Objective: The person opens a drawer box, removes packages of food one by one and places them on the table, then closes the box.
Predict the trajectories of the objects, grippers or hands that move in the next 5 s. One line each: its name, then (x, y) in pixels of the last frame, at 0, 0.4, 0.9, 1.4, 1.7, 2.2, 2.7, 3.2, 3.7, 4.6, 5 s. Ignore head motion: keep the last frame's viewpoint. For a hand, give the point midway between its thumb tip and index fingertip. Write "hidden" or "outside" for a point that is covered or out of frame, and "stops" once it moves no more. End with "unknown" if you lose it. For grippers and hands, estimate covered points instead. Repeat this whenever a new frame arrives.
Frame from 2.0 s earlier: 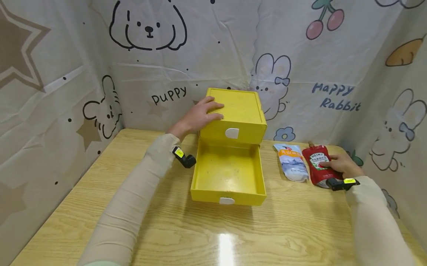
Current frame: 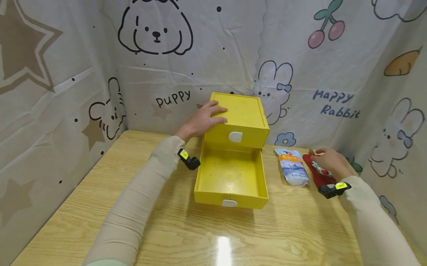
right hand: (312, 155) (301, 152) (288, 151) (270, 154) (257, 157) (229, 170) (214, 196) (215, 211) (219, 207) (225, 198) (225, 194)

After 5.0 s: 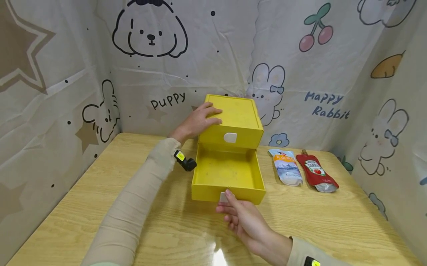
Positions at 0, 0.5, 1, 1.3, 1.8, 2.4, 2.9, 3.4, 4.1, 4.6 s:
yellow drawer with white handle: (228, 178) (229, 176) (228, 173) (227, 172) (227, 170) (227, 166) (227, 162) stops
right hand: (221, 195) (221, 191) (221, 186) (220, 184) (220, 180) (220, 174) (220, 168) (220, 166) stops

